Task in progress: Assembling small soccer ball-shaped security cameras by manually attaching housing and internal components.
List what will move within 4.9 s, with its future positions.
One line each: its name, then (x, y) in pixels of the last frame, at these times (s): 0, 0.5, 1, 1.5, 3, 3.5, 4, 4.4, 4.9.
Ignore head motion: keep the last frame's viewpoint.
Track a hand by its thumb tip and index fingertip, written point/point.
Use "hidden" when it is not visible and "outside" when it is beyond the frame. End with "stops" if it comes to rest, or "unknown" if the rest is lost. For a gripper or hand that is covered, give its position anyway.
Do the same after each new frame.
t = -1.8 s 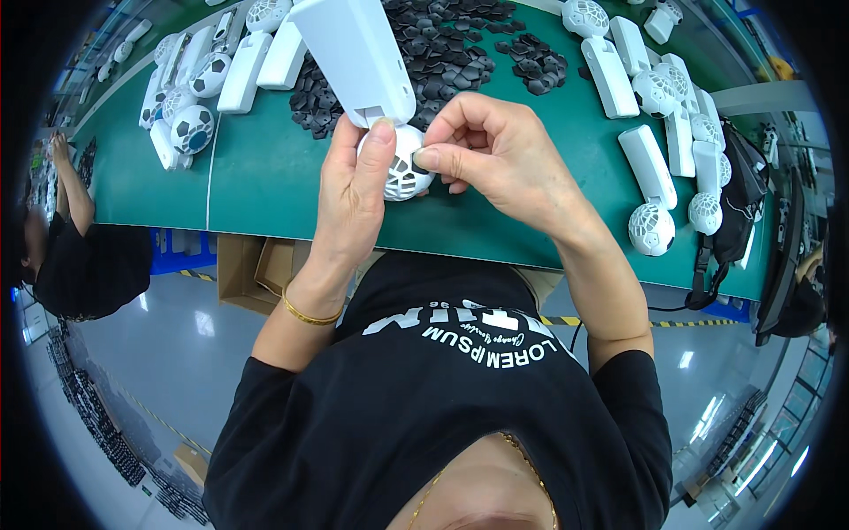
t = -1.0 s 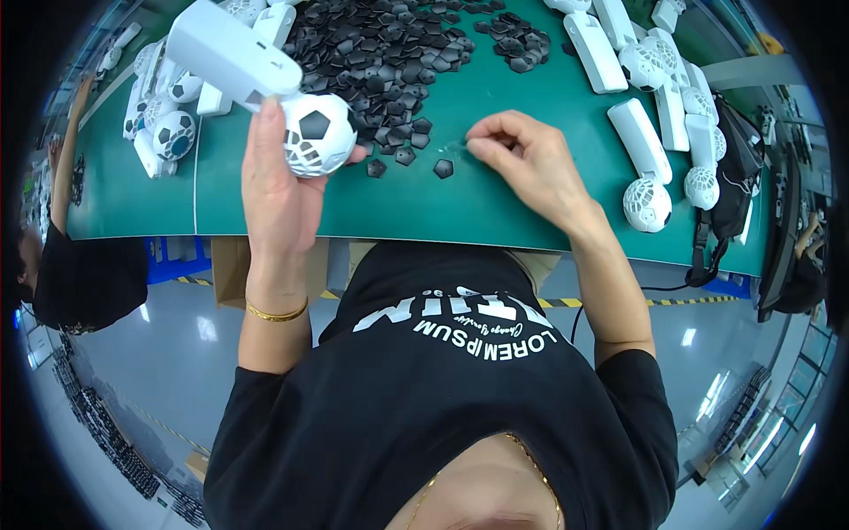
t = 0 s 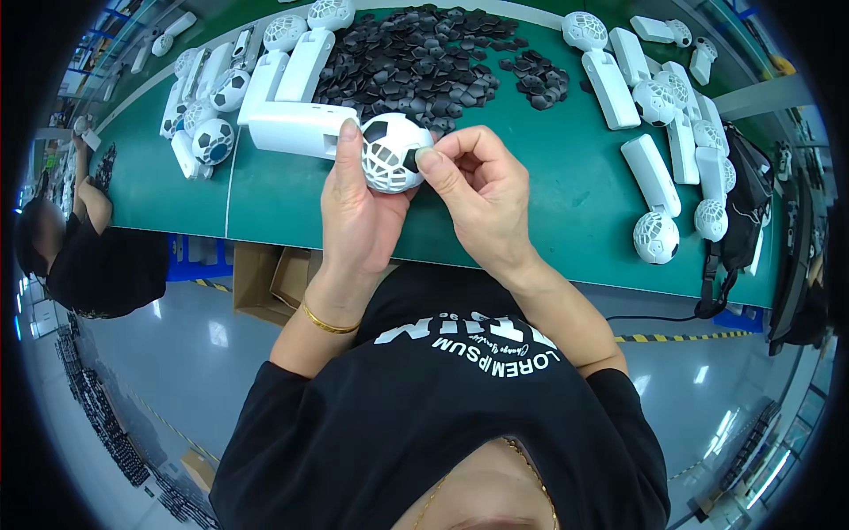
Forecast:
white soccer-ball device with handle: (348, 139) (317, 131) (284, 136) (318, 116) (353, 110) (325, 199) (331, 184) (334, 174) (414, 126)
small black pentagon panel: hidden hidden (403, 194) (403, 194) (403, 194) (403, 194) (409, 165) (416, 135) (427, 88)
left hand: (335, 126)/(395, 118) (333, 121)/(359, 107) (273, 122)/(314, 103) (292, 95)/(360, 78) (318, 103)/(414, 108) (370, 207)/(327, 124) (365, 176)/(315, 122) (370, 159)/(320, 110) (444, 118)/(386, 60)
right hand: (421, 158)/(431, 153) (405, 156)/(422, 137) (443, 181)/(444, 168) (440, 164)/(438, 156) (388, 129)/(386, 34) (396, 170)/(395, 150) (412, 204)/(410, 196) (419, 196)/(416, 185) (436, 92)/(440, 81)

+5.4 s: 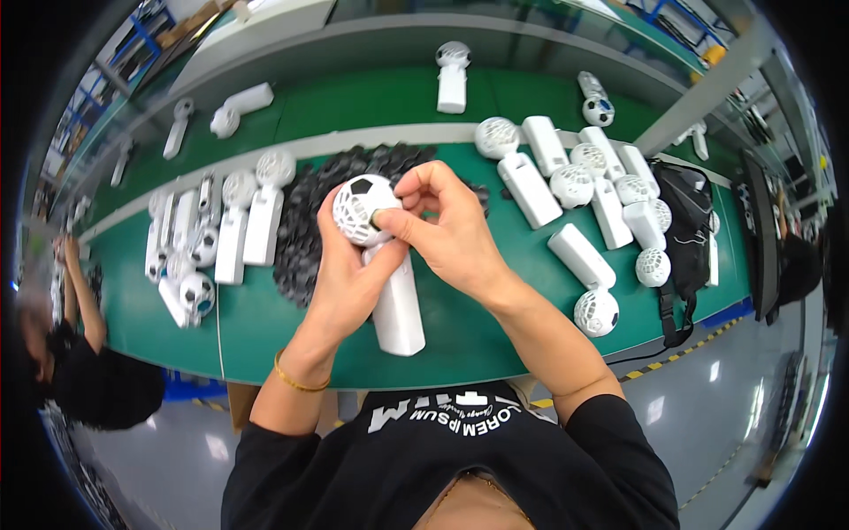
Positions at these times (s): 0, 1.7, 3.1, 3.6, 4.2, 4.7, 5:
white soccer-ball device with handle: (382, 254) (574, 134) stops
white soccer-ball device with handle: (596, 101) (630, 107) (462, 214) (336, 303) (311, 287) (314, 281) (317, 281)
white soccer-ball device with handle: (240, 107) (240, 107) (137, 239) (149, 254) stops
left hand: (402, 236)/(353, 184) (307, 149)/(301, 113) (141, 242)/(129, 236) (369, 335)/(369, 272) (347, 302)/(342, 262) (329, 274)/(348, 257) (338, 277)/(347, 258)
right hand: (381, 214)/(401, 191) (634, 96)/(633, 109) (558, 293)/(524, 216) (380, 368)/(376, 297) (403, 259)/(400, 246) (394, 268)/(392, 267) (378, 303)/(379, 297)

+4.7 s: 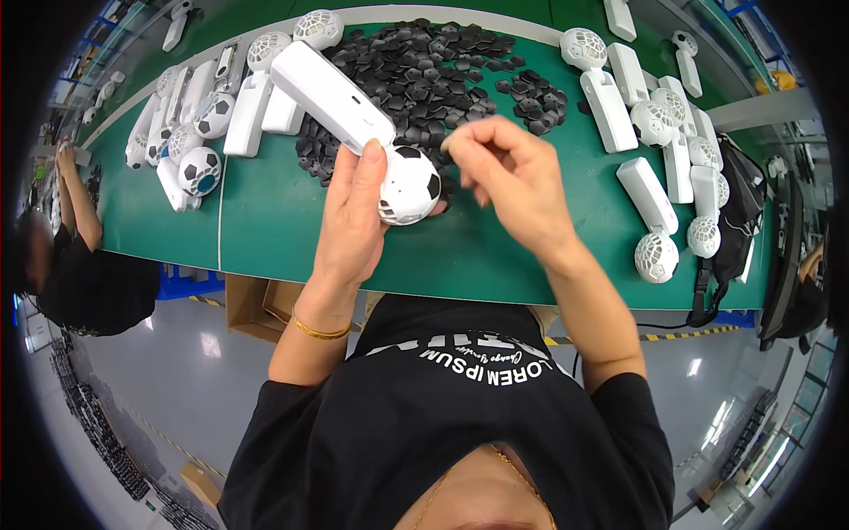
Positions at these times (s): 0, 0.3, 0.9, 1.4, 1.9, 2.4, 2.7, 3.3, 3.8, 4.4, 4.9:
white soccer-ball device with handle: (362, 132) (369, 126) (377, 135) (361, 126) (363, 120) (375, 122) (385, 120) (394, 138) (380, 155) (395, 117) (426, 116)
left hand: (371, 141)/(394, 129) (385, 144)/(395, 128) (389, 159)/(394, 136) (368, 140)/(387, 123) (370, 138)/(393, 124) (384, 139)/(403, 124) (406, 125)/(417, 116) (404, 137)/(429, 133) (396, 152)/(411, 141) (407, 111)/(430, 107) (427, 100)/(479, 117)
right hand: (453, 148)/(449, 147) (430, 185)/(430, 178) (437, 183)/(443, 161) (537, 143)/(539, 131) (562, 130)/(558, 120) (523, 133)/(526, 124) (528, 131)/(531, 130) (465, 201)/(475, 193) (457, 201)/(476, 197) (542, 132)/(556, 132) (496, 193)/(505, 179)

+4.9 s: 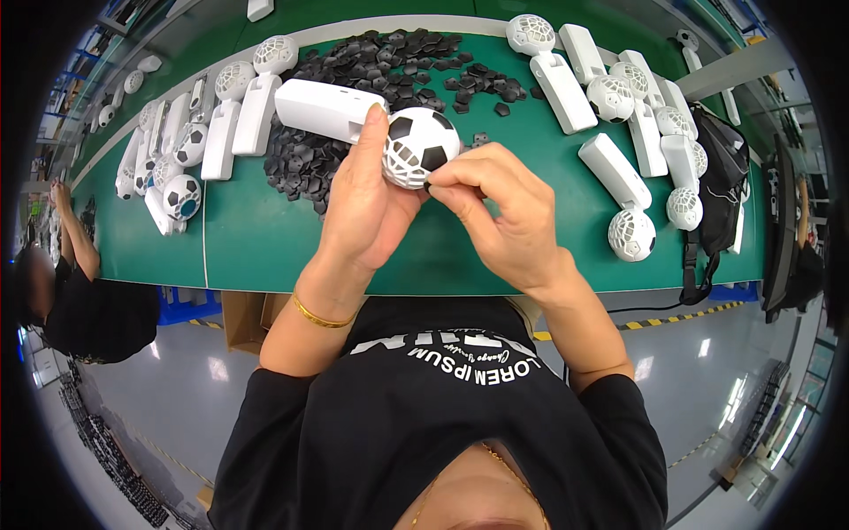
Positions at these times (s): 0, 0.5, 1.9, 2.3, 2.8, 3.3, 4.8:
white soccer-ball device with handle: (369, 126) (382, 137) (374, 170) (386, 172) (404, 173) (411, 175) outside
white soccer-ball device with handle: (141, 73) (141, 73) (141, 73) (141, 73) (141, 73) (141, 73) (233, 14)
small black pentagon panel: hidden hidden hidden hidden (454, 125) (431, 140) hidden
left hand: (367, 111)/(420, 119) (361, 116)/(428, 116) (413, 167)/(369, 91) (420, 163)/(373, 99) (433, 156)/(387, 97) (442, 159)/(392, 90) (233, 14)/(220, 8)
right hand: (441, 189)/(444, 174) (442, 186)/(455, 177) (499, 115)/(520, 107) (500, 112)/(522, 109) (462, 133)/(470, 125) (443, 140)/(451, 126) (545, 155)/(537, 148)

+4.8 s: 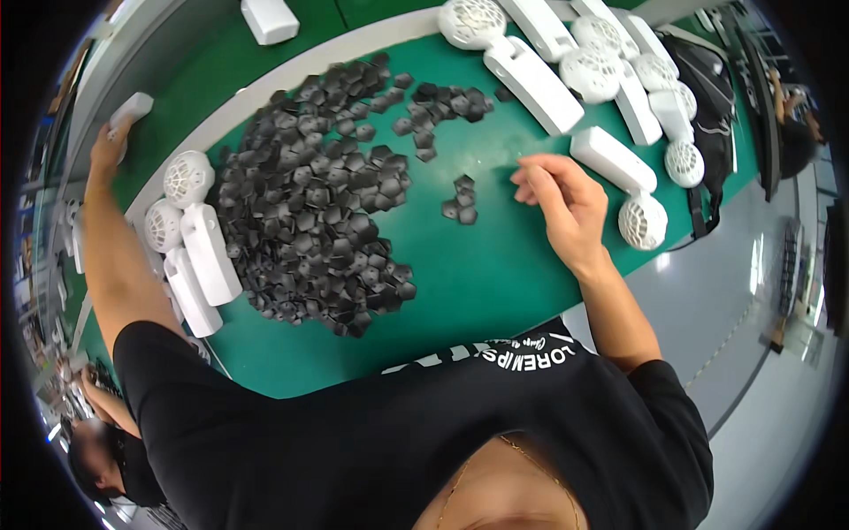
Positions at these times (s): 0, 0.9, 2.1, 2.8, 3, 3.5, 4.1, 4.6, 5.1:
white soccer-ball device with handle: (127, 119) (201, 215) (374, 296) (379, 307) (376, 307) (378, 327) (335, 291) (345, 283) (343, 295)
small black pentagon panel: hidden (465, 178) (434, 284) (431, 279) hidden hidden hidden hidden hidden
small black pentagon panel: hidden hidden hidden hidden hidden hidden (449, 186) (439, 287) (428, 295)
left hand: (126, 124)/(110, 123) (202, 230)/(248, 170) (401, 265)/(398, 227) (407, 273)/(399, 242) (402, 275)/(391, 246) (397, 297)/(381, 271) (347, 280)/(357, 233) (355, 269)/(377, 227) (348, 280)/(378, 245)
right hand: (533, 173)/(521, 163) (470, 182)/(462, 169) (437, 284)/(433, 275) (431, 278)/(443, 268) (426, 278)/(441, 272) (425, 309)/(435, 287) (456, 186)/(453, 175) (447, 296)/(432, 274) (432, 292)/(443, 278)

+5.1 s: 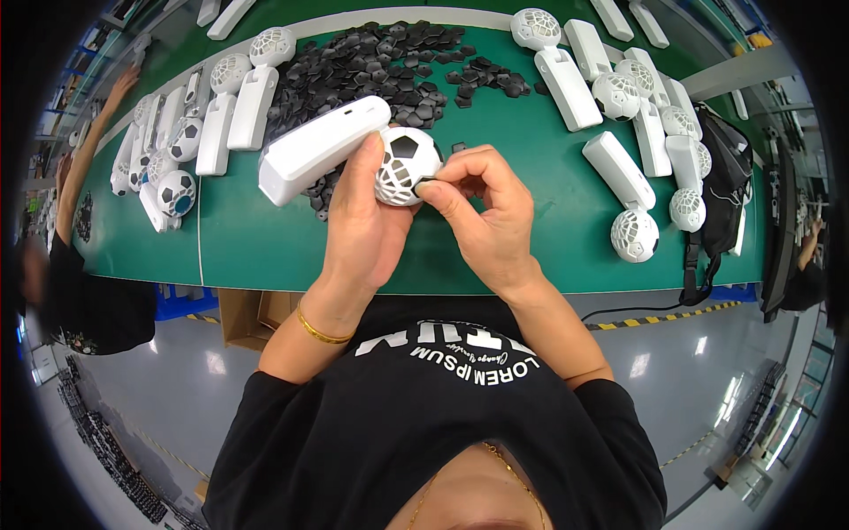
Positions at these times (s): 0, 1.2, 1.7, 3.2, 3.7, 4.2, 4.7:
white soccer-ball device with handle: (353, 154) (337, 132) (356, 129) (362, 121) (402, 102) (480, 117) (561, 164)
left hand: (366, 136)/(402, 129) (332, 102)/(393, 106) (350, 101)/(417, 98) (362, 87)/(404, 88) (391, 68)/(465, 73) (499, 106)/(469, 69) (508, 153)/(533, 125)
right hand: (428, 187)/(443, 176) (469, 142)/(465, 131) (420, 167)/(435, 160) (478, 158)/(483, 152) (450, 150)/(462, 138) (580, 112)/(578, 102) (614, 50)/(599, 50)

